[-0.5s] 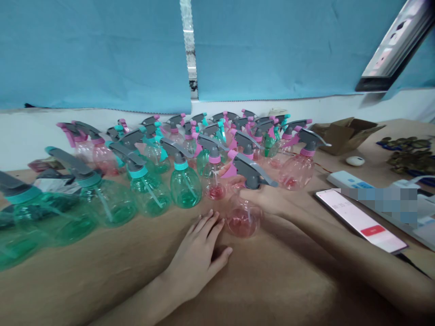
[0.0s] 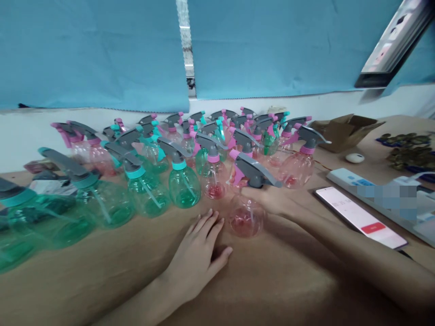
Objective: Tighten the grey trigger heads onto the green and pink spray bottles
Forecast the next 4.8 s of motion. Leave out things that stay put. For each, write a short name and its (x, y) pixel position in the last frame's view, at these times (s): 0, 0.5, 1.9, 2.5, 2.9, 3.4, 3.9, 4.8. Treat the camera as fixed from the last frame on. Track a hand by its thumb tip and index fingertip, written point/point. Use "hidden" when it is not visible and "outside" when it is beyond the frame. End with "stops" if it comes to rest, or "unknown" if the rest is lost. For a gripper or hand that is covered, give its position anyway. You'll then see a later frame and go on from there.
right hand: (242, 192)/(250, 192) (240, 190)/(247, 190) (240, 192)/(250, 194) (239, 191)/(246, 192) (239, 191)/(242, 193) (241, 190)/(242, 187) stops

